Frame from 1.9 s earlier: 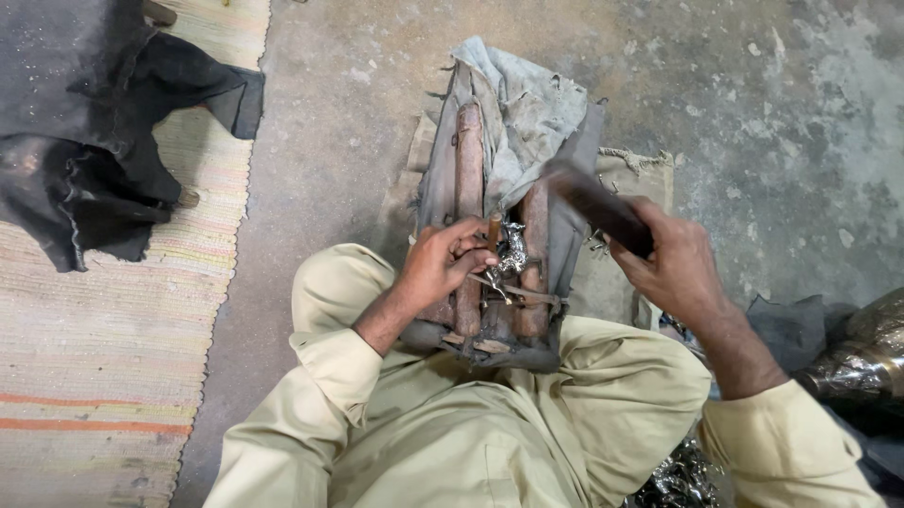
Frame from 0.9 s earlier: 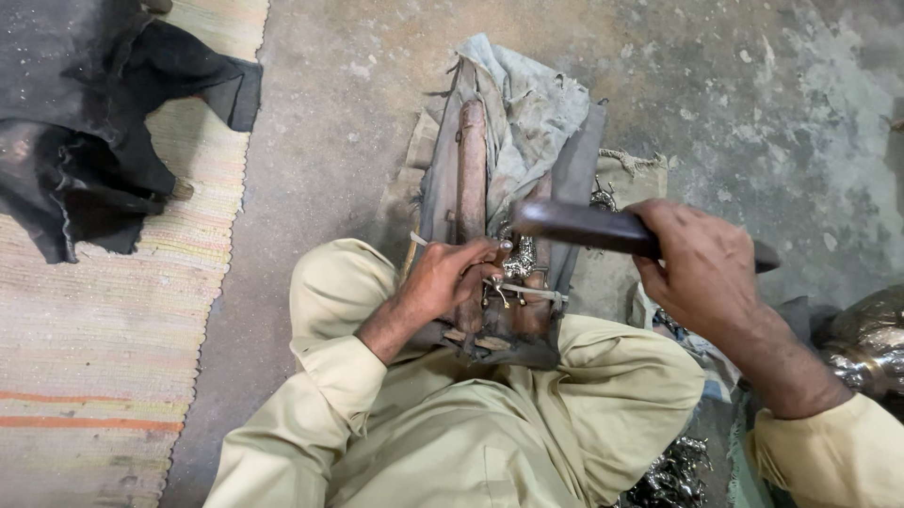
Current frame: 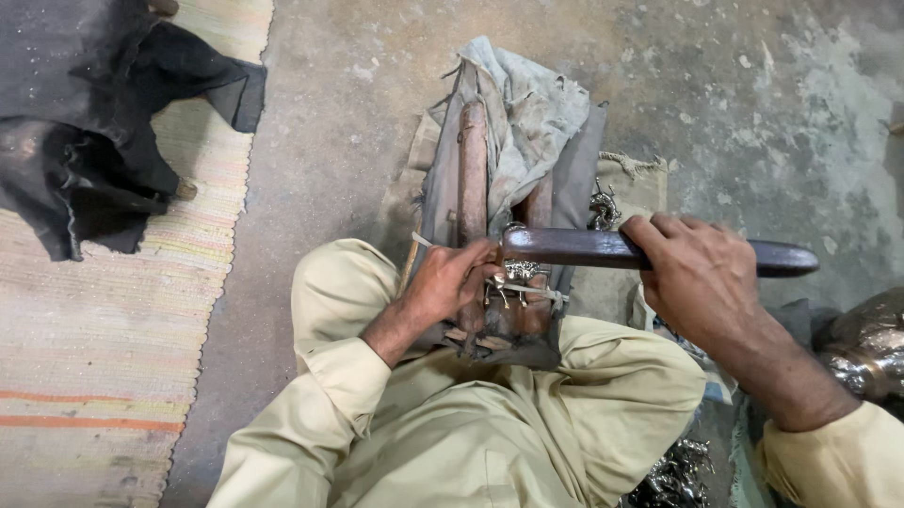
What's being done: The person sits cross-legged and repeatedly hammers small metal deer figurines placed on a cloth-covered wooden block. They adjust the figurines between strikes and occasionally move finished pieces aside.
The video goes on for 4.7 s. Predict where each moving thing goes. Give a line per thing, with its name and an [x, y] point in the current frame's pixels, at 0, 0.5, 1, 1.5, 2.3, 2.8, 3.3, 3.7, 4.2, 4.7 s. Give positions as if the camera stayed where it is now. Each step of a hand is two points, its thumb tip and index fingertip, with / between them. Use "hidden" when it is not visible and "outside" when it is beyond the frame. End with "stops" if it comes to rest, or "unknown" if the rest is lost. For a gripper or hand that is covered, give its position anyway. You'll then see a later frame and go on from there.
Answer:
dark wooden striking bar: [658, 251] [678, 245] [691, 236] [677, 227] hidden hidden hidden hidden hidden hidden
shiny metal deer figurine: [517, 270] [532, 267] [544, 261] [552, 243] [568, 245] [619, 270] [635, 229] [636, 218] [588, 244] [561, 247]
small brown punch tool: [496, 258] [508, 255] [519, 248] [480, 214] [534, 201] hidden hidden hidden [536, 238] [536, 279]
pale blue-grey rag: [523, 116] [523, 116] [523, 116] [523, 116] [523, 116] [533, 141] [527, 142] [523, 145] [512, 196] [512, 196]
thin grey strap: [503, 285] [503, 285] [503, 285] [503, 285] [533, 266] [535, 251] [538, 237] [543, 236] [550, 258] [540, 271]
left hand: [490, 269]/[495, 245] [506, 267]/[509, 246] [514, 268]/[521, 244] [493, 233]/[489, 217] [528, 214]/[529, 192] [587, 259]/[607, 240] [549, 282]/[550, 265] [582, 276]/[587, 256] [549, 270]/[535, 231] [536, 289]/[535, 268]
right hand: [656, 269]/[636, 232] [670, 263]/[651, 227] [679, 252]/[665, 216] [683, 261]/[696, 240] [576, 256]/[569, 264] [633, 290]/[614, 301] [647, 239]/[632, 246] [650, 222]/[634, 232] [602, 247]/[590, 266] [585, 252]/[592, 247]

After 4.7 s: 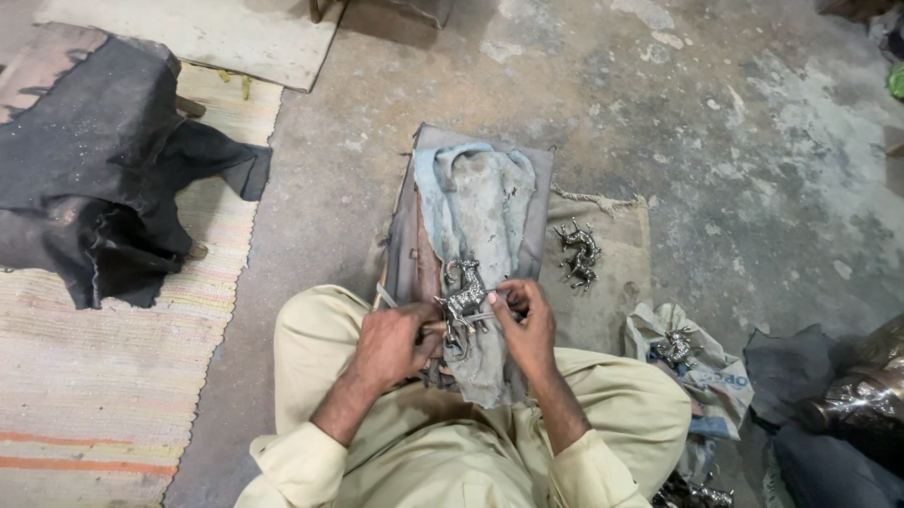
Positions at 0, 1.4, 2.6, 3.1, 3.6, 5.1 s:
shiny metal deer figurine: [465, 296] [460, 264] [415, 298] [400, 301] [418, 285] [458, 250]
small brown punch tool: [435, 327] [441, 307] [393, 324] [376, 328] [351, 289] [456, 255]
thin grey strap: [463, 320] [462, 319] [435, 320] [435, 322] [431, 307] [470, 320]
left hand: [435, 338]/[434, 317] [441, 317]/[442, 297] [399, 348]/[396, 303] [384, 347]/[380, 306] [355, 296]/[358, 271] [436, 275]/[452, 249]
right hand: [495, 300]/[503, 294] [478, 294]/[490, 263] [397, 348]/[395, 340] [395, 341]/[406, 332] [441, 323]/[451, 305] [561, 253]/[559, 222]

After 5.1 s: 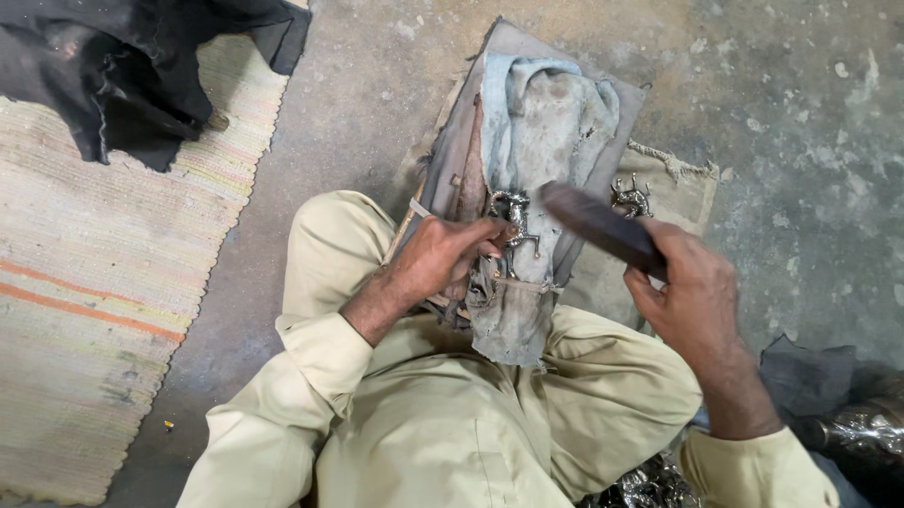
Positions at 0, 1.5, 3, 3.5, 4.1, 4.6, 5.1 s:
dark wooden striking bar: [624, 238] [565, 171] [578, 161] [578, 158] [548, 156] [566, 129] [586, 139]
shiny metal deer figurine: [508, 230] [483, 214] [455, 211] [449, 205] [458, 203] stops
small brown punch tool: [504, 234] [447, 201] [426, 209] [424, 204] [425, 191] [433, 189] [437, 193]
left hand: [474, 251]/[501, 227] [467, 218]/[443, 204] [438, 219]/[427, 203] [433, 217]/[422, 189] [443, 207]/[423, 194] [450, 208]/[433, 188] [448, 209]/[433, 183]
right hand: [636, 263]/[646, 225] [554, 194]/[562, 153] [568, 173]/[552, 142] [570, 169]/[556, 139] [538, 178]/[547, 145] [562, 146]/[550, 111] [566, 155]/[561, 118]

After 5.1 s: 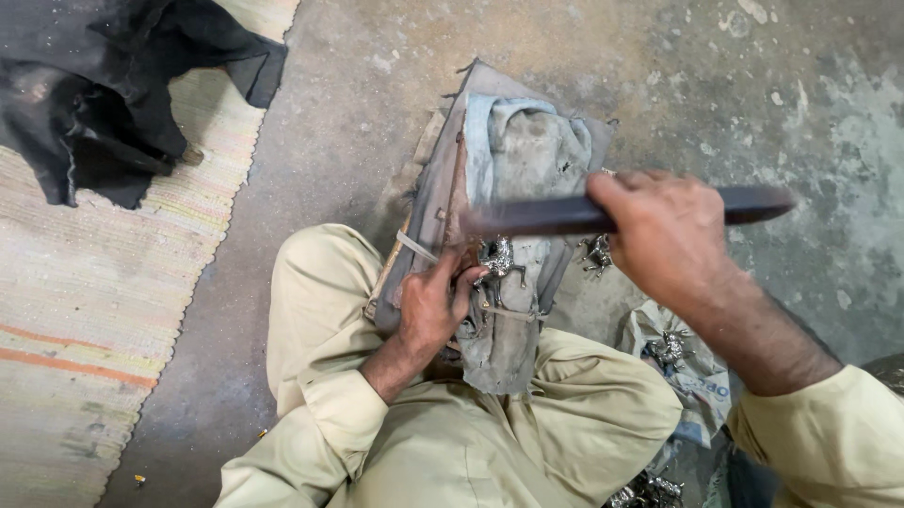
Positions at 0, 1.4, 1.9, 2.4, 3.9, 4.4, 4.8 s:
dark wooden striking bar: [627, 212] [617, 174] [605, 175] [595, 179] [683, 228] [677, 216] [693, 221]
shiny metal deer figurine: [496, 261] [495, 252] [491, 248] [489, 242] [524, 270] [537, 267] [558, 267]
small brown punch tool: [470, 253] [493, 218] [488, 220] [482, 224] [523, 243] [535, 247] [556, 251]
left hand: [481, 268]/[467, 244] [491, 249]/[488, 215] [488, 249]/[483, 217] [483, 251]/[476, 218] [532, 264]/[516, 242] [539, 267]/[533, 239] [560, 271]/[554, 242]
right hand: [606, 225]/[602, 192] [610, 227]/[624, 195] [606, 226]/[614, 195] [604, 225]/[603, 190] [667, 246]/[651, 206] [673, 238]/[679, 207] [689, 253]/[689, 217]

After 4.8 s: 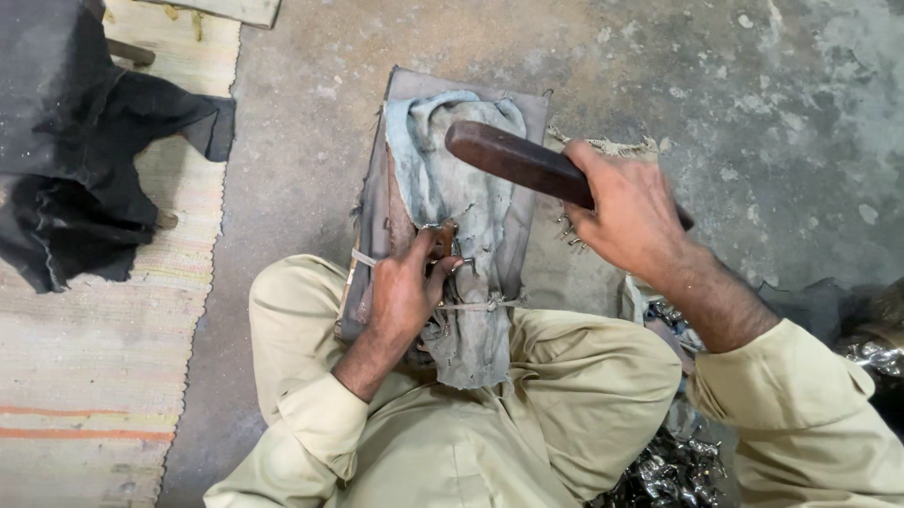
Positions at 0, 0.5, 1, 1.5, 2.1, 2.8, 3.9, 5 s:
dark wooden striking bar: [568, 178] [579, 192] [594, 206] [568, 184] [572, 194] [567, 193] [551, 181] [529, 205]
small brown punch tool: [446, 240] [452, 240] [460, 238] [457, 238] [453, 241] [443, 243] [426, 231] [428, 215]
left hand: [456, 258]/[441, 231] [458, 259]/[442, 240] [457, 259]/[452, 231] [455, 259]/[454, 231] [452, 260]/[448, 236] [436, 262]/[437, 236] [437, 254]/[418, 230] [442, 242]/[424, 208]
right hand: [574, 212]/[561, 175] [578, 214]/[575, 182] [587, 221]/[577, 185] [588, 220]/[580, 183] [577, 223]/[568, 187] [570, 219]/[558, 183] [554, 204]/[552, 170] [531, 234]/[543, 211]

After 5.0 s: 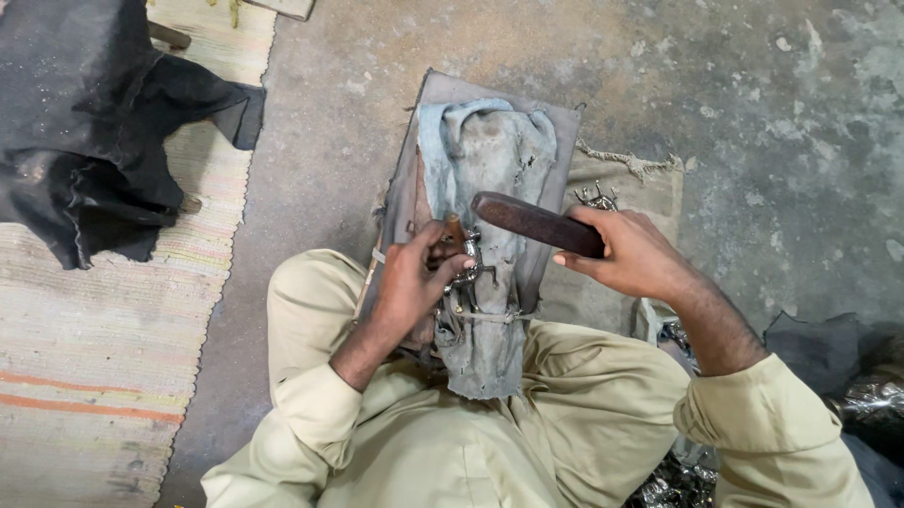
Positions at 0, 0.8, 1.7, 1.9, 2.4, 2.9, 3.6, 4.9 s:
dark wooden striking bar: [559, 231] [597, 207] [584, 201] [584, 193] [588, 207] [592, 210] [585, 237] hidden
small brown punch tool: [455, 233] [467, 244] [472, 235] [471, 235] [477, 242] [483, 243] [451, 220] [316, 252]
thin grey strap: [468, 315] [468, 315] [468, 315] [468, 315] [468, 315] [468, 315] [468, 315] [404, 305]
left hand: [467, 261]/[451, 226] [466, 262]/[459, 230] [464, 258]/[465, 233] [467, 259]/[465, 234] [472, 264]/[472, 236] [478, 266]/[477, 237] [452, 249]/[448, 220] [346, 251]/[348, 244]
right hand: [560, 261]/[573, 238] [588, 222]/[572, 186] [591, 228]/[596, 197] [594, 236]/[596, 205] [597, 242]/[599, 215] [601, 243]/[600, 212] [598, 266]/[606, 237] [456, 315]/[462, 319]

